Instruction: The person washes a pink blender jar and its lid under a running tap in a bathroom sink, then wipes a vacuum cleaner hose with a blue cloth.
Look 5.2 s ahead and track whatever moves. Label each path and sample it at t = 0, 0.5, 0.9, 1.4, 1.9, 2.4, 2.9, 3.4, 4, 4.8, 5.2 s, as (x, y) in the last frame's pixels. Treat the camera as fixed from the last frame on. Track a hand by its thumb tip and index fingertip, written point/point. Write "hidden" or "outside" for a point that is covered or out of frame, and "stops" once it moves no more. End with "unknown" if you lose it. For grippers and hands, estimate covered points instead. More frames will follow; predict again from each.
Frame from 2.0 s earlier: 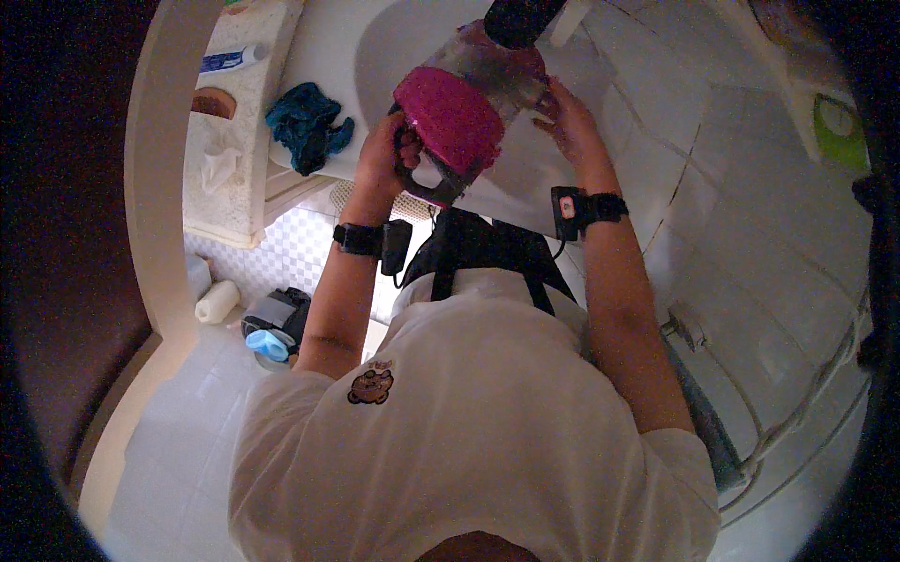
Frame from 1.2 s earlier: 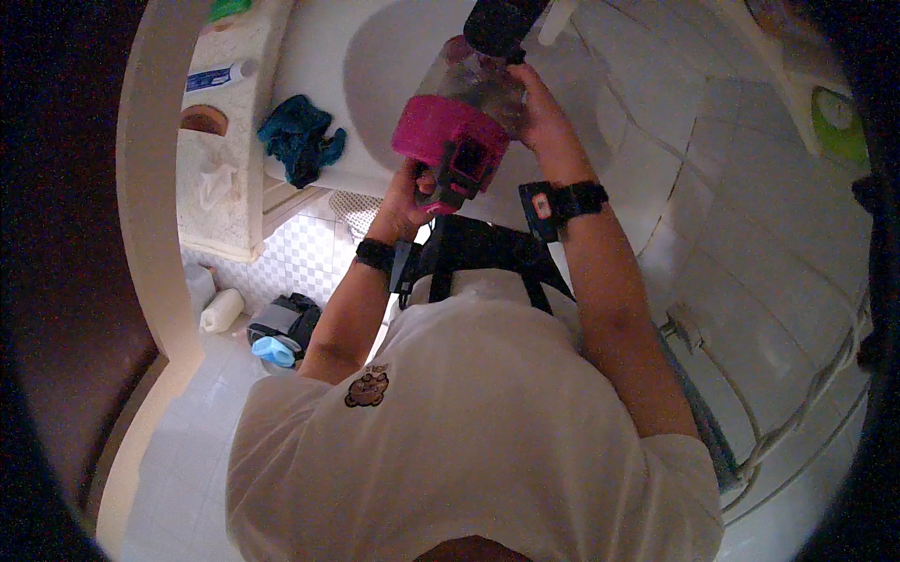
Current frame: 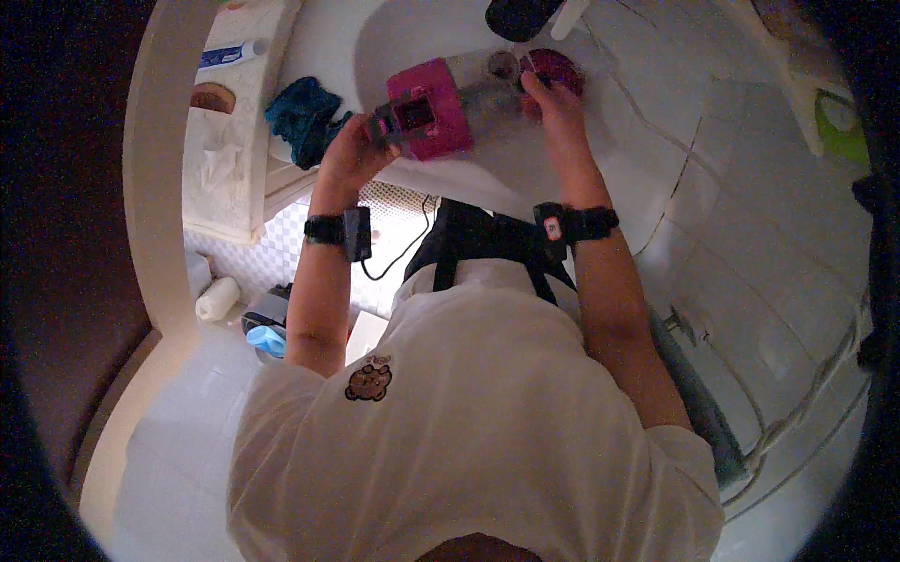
pink and clear canister with hinged lid: (457, 101) (474, 89) (484, 85) (492, 84) (482, 77) (466, 75) (463, 80) (471, 76) (470, 91) (471, 88) (452, 87)
left hand: (370, 112)/(387, 111) (425, 95)/(409, 81) (419, 81)/(413, 74) (415, 48)/(418, 57) (402, 48)/(412, 66) (399, 51)/(409, 66) (365, 86)/(389, 101) (374, 66)/(380, 82) (419, 105)/(415, 105) (404, 114)/(410, 107) (391, 115)/(394, 99)
right hand: (527, 74)/(529, 88) (532, 58)/(530, 72) (539, 55)/(545, 47) (532, 62)/(549, 43) (471, 68)/(483, 45) (465, 85)/(488, 50) (478, 143)/(496, 104) (519, 73)/(475, 73) (528, 76)/(531, 84) (487, 99)/(497, 67) (447, 91)/(463, 55)

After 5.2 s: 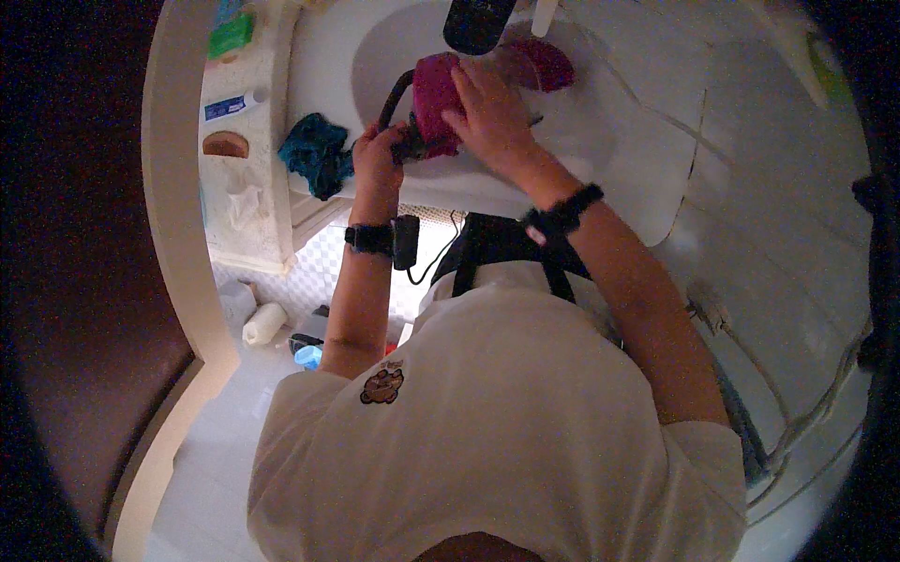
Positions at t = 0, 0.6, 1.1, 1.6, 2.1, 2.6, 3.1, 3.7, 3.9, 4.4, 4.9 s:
pink and clear canister with hinged lid: (453, 101) (443, 114) (429, 118) (443, 122) (447, 110) (459, 103) (475, 75) stops
left hand: (399, 137)/(400, 121) (379, 155)/(381, 135) (360, 153)/(381, 145) (414, 165)/(387, 137) (423, 163)/(391, 109) (416, 155)/(392, 97) (412, 116)/(396, 50) (416, 91)/(420, 49) (413, 85)/(411, 46) (423, 94)/(426, 59) (426, 83)/(426, 50)
right hand: (447, 107)/(455, 69) (477, 70)/(481, 53) (482, 71)/(470, 68) (506, 64)/(493, 53) (509, 64)/(503, 57) (536, 87)/(527, 64) (563, 93)/(550, 74) (558, 100)/(551, 85) (541, 86)/(534, 67) (559, 75)/(561, 65) (571, 39)/(570, 37)

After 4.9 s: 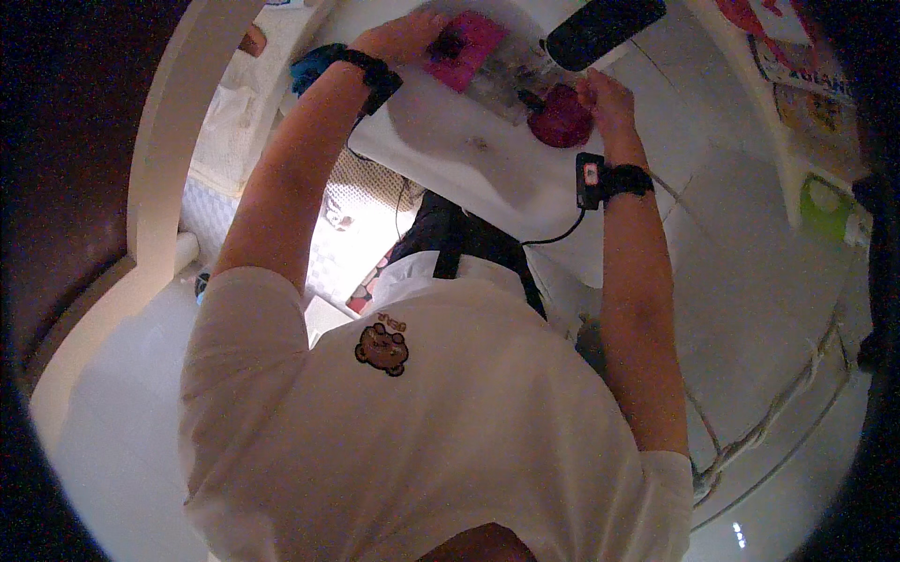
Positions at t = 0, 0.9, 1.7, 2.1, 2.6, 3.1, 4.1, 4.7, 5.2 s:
pink and clear canister with hinged lid: (491, 65) (492, 62) (499, 57) (486, 68) (487, 63) (479, 80) (471, 80) (445, 67) (453, 72)
left hand: (446, 50)/(461, 23) (453, 36)/(464, 20) (438, 36)/(450, 13) (433, 53)/(448, 26) (443, 42)/(451, 19) (425, 62)/(431, 37) (429, 39)/(422, 37) (350, 46)/(359, 65) (354, 65)/(367, 75)
right hand: (583, 73)/(583, 72) (539, 110)/(539, 97) (540, 113)/(539, 99) (542, 103)/(543, 90) (549, 96)/(551, 90) (538, 112)/(535, 100) (534, 101)/(535, 89) (523, 76)/(525, 56) (549, 82)/(550, 64)

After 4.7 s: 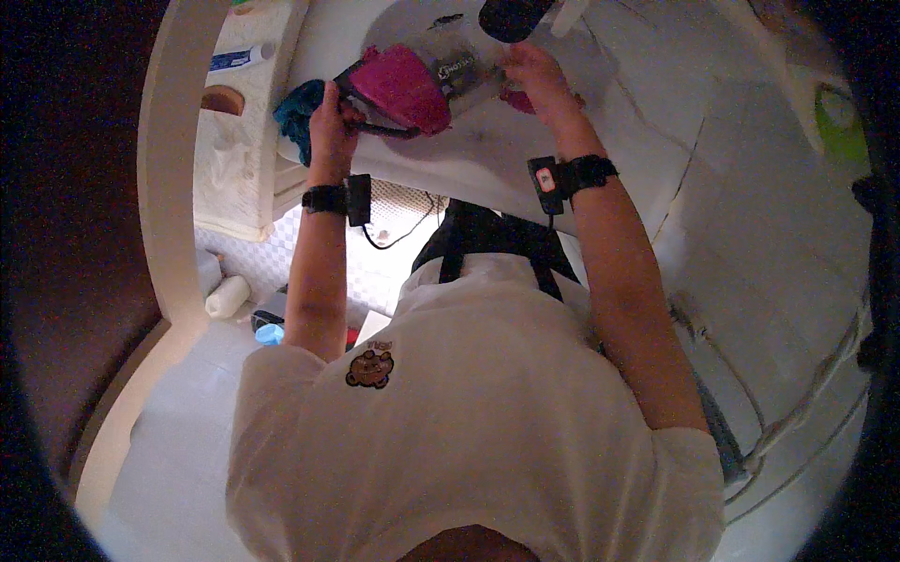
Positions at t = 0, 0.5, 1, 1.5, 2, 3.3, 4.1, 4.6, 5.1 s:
pink and clear canister with hinged lid: (429, 79) (438, 82) (438, 79) (447, 75) (396, 97) (386, 98) (385, 102) (382, 103) (402, 113)
left hand: (332, 84)/(347, 99) (343, 100)/(357, 106) (361, 89)/(376, 89) (370, 91)/(365, 97) (286, 127)/(313, 125) (288, 133)/(313, 126) (289, 134)/(317, 117) (287, 141)/(311, 123) (346, 176)/(332, 140)
right hand: (507, 66)/(504, 45) (535, 65)/(530, 47) (546, 79)/(532, 63) (543, 104)/(538, 90) (512, 90)/(505, 87) (556, 34)/(549, 33) (547, 38)/(544, 45) (501, 93)/(499, 101) (498, 63)/(501, 45)

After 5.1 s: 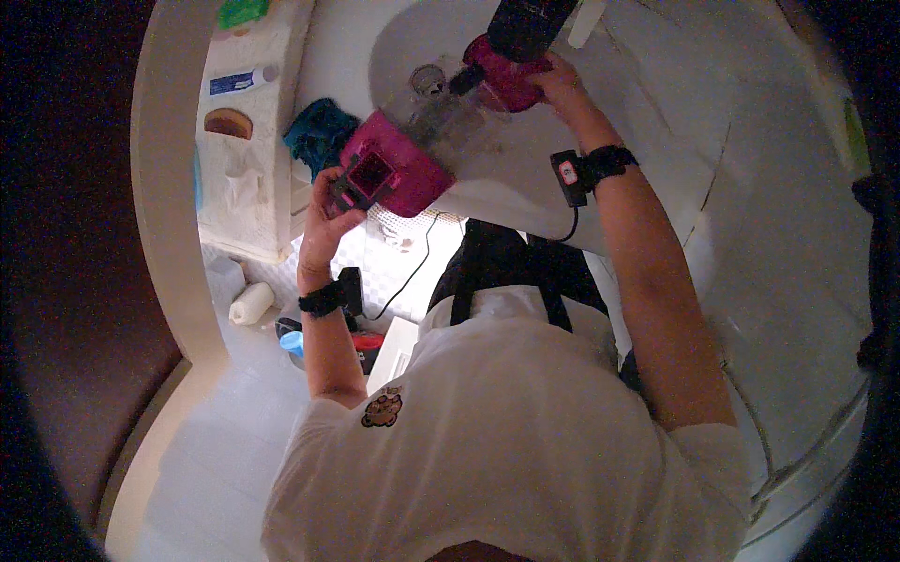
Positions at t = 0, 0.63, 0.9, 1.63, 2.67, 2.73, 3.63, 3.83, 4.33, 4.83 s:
pink and clear canister with hinged lid: (419, 140) (401, 152) (406, 152) (421, 164) (414, 174) (414, 174) (381, 146) (382, 141) (384, 111) (396, 111)
left hand: (362, 216)/(344, 173) (352, 239)/(336, 198) (351, 237)/(337, 196) (351, 235)/(342, 195) (349, 242)/(341, 198) (346, 244)/(340, 200) (308, 226)/(315, 186) (309, 188)/(314, 173) (301, 179)/(317, 178) (315, 180)/(333, 181)
right hand: (522, 78)/(525, 56) (514, 48)/(524, 35) (496, 42)/(514, 40) (540, 61)/(531, 54) (508, 74)/(512, 66) (504, 72)/(507, 62) (529, 73)/(518, 57) (521, 83)/(519, 68) (529, 49)/(510, 61) (523, 76)/(519, 74)

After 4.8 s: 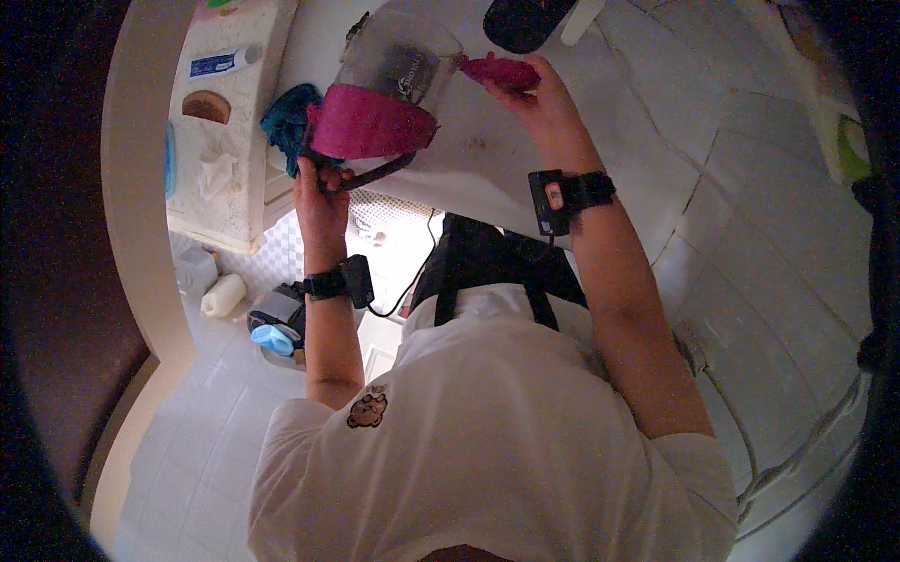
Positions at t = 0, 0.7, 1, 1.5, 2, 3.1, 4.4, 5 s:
pink and clear canister with hinged lid: (384, 96) (377, 110) (393, 138) (383, 151) (381, 153) (369, 163) (402, 133) (352, 113)
left hand: (298, 162)/(316, 164) (319, 178)/(315, 161) (352, 206)/(326, 179) (349, 223)/(324, 201) (345, 225)/(320, 203) (326, 230)/(302, 206) (335, 190)/(318, 162) (292, 188)/(271, 158)
right hand: (511, 68)/(507, 66) (506, 63)/(502, 57) (522, 59)/(509, 48) (507, 66)/(498, 50) (505, 68)/(496, 57) (510, 72)/(498, 41) (542, 82)/(542, 45) (554, 51)/(537, 52)

